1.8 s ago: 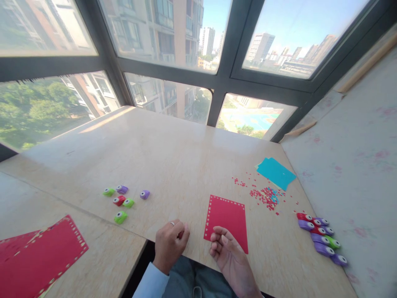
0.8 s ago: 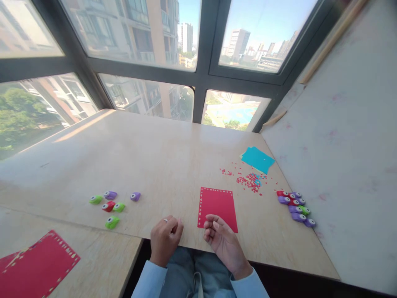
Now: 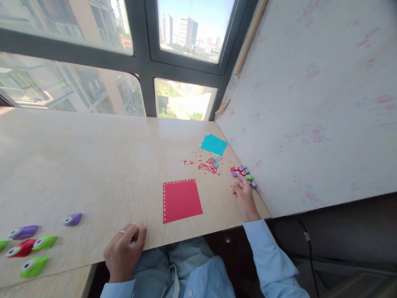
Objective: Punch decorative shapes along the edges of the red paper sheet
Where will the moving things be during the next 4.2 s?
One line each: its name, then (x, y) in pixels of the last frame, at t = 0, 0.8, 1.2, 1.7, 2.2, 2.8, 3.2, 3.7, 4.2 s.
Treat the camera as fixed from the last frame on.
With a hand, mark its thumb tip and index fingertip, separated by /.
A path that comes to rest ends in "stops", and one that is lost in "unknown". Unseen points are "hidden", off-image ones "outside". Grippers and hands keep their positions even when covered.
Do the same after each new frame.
purple craft punch: (235, 174) (232, 179) (219, 192) (217, 187) (217, 183) (214, 181) (207, 184) (204, 180) (201, 182)
left hand: (140, 223)/(135, 240) (141, 225)/(137, 241) (141, 224)/(138, 240) (138, 224)/(138, 239) (136, 223)/(138, 234) (168, 201)/(162, 196) (182, 194)/(172, 179) (173, 193)/(169, 181) (169, 191)/(162, 182)
right hand: (232, 184)/(236, 174) (232, 178)/(232, 175) (220, 191)/(215, 187) (213, 188)/(214, 184) (215, 186)/(214, 180) (215, 184)/(213, 178) (204, 188)/(204, 180) (200, 184)/(202, 177) (201, 188)/(200, 178)

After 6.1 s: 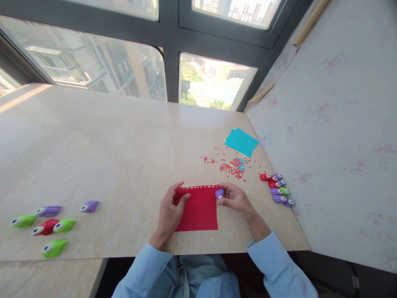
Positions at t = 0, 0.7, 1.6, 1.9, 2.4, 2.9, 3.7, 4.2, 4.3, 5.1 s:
purple craft punch: (220, 194) (219, 192) (219, 192) (220, 189) (233, 181) (244, 183) (243, 186) (240, 186) (239, 186) (232, 187)
left hand: (187, 193)/(182, 183) (186, 193)/(182, 184) (187, 194)/(185, 186) (186, 193)/(183, 185) (182, 191)/(180, 185) (182, 190)/(180, 186) (179, 194)/(177, 191) (178, 197)/(176, 192) (178, 198)/(175, 189) (160, 213)/(156, 200)
right hand: (217, 204)/(216, 187) (214, 199)/(215, 185) (215, 197)/(217, 185) (218, 195)/(217, 182) (236, 176)/(229, 176) (247, 175)/(236, 179) (247, 177)/(234, 178) (246, 180)/(234, 179) (245, 181)/(234, 179) (232, 190)/(233, 181)

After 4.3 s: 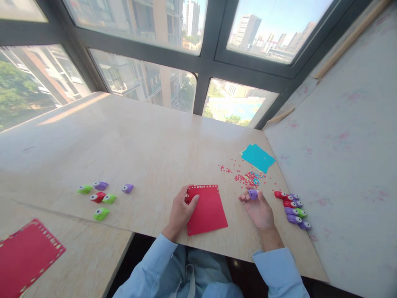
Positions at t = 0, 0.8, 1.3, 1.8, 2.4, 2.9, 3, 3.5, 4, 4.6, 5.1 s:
purple craft punch: (253, 195) (246, 195) (199, 194) (142, 175) (130, 175) stops
red craft punch: (280, 195) (280, 195) (280, 195) (280, 195) (280, 195) (280, 195) (280, 195) (280, 195) (274, 196) (257, 201) (235, 198)
left hand: (198, 194)/(195, 187) (180, 204)/(178, 193) (166, 209)/(170, 203) (172, 212)/(176, 209) (171, 211)/(176, 208) (172, 207)/(175, 205) (173, 206)/(174, 205) (201, 197)/(195, 185) (215, 200)/(212, 187) stops
right hand: (260, 190)/(249, 188) (246, 197)/(247, 190) (196, 195)/(198, 184) (138, 175)/(140, 174) (137, 182)/(137, 174) (242, 200)/(242, 198) (262, 207)/(262, 204) (274, 205)/(284, 194) (273, 198)/(278, 193) (256, 204)/(255, 196) (233, 200)/(232, 194)

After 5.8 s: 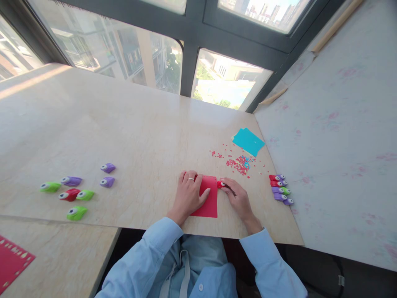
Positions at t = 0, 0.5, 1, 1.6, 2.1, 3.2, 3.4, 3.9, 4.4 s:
right hand: (225, 187)/(219, 181) (222, 189)/(217, 181) (222, 190)/(218, 183) (219, 191)/(216, 185) (223, 181)/(223, 181) (214, 188)/(221, 187) (214, 188)/(222, 186) (218, 188)/(219, 184) (217, 188)/(220, 184)

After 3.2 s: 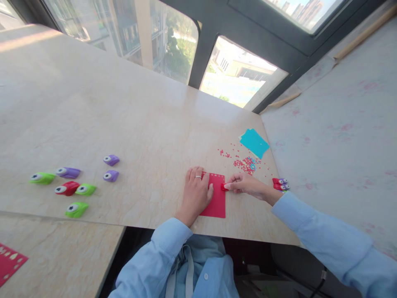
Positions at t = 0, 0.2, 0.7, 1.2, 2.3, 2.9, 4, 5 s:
red craft punch: (224, 187) (224, 187) (224, 187) (225, 187) (236, 174) (239, 183) (137, 201) (117, 178)
left hand: (210, 184)/(208, 176) (210, 183)/(208, 176) (209, 183)/(208, 174) (210, 184)/(209, 175) (200, 185)/(200, 177) (199, 185)/(199, 176) (200, 186)/(199, 175) (199, 186)/(199, 178)
right hand: (225, 188)/(229, 187) (224, 189)/(230, 186) (225, 188)/(228, 184) (224, 188)/(228, 184) (239, 172)/(237, 172) (242, 184)/(237, 180) (142, 205)/(128, 206) unknown

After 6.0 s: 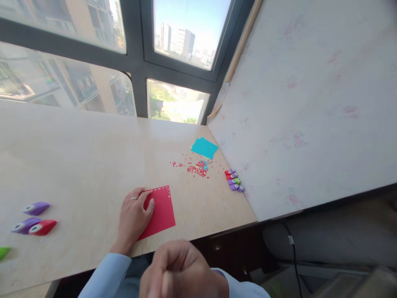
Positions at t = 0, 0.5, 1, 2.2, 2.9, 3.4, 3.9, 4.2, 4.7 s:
purple craft punch: (234, 187) (234, 187) (234, 187) (234, 187) (235, 188) (218, 193) (183, 200) (183, 193) (185, 192)
left hand: (152, 199)/(151, 192) (152, 198)/(150, 191) (152, 198)/(152, 191) (153, 202)/(154, 196) (153, 201)/(154, 195) (154, 204)/(155, 196) (166, 207)/(162, 193) (170, 209)/(163, 193) (167, 205)/(164, 194)

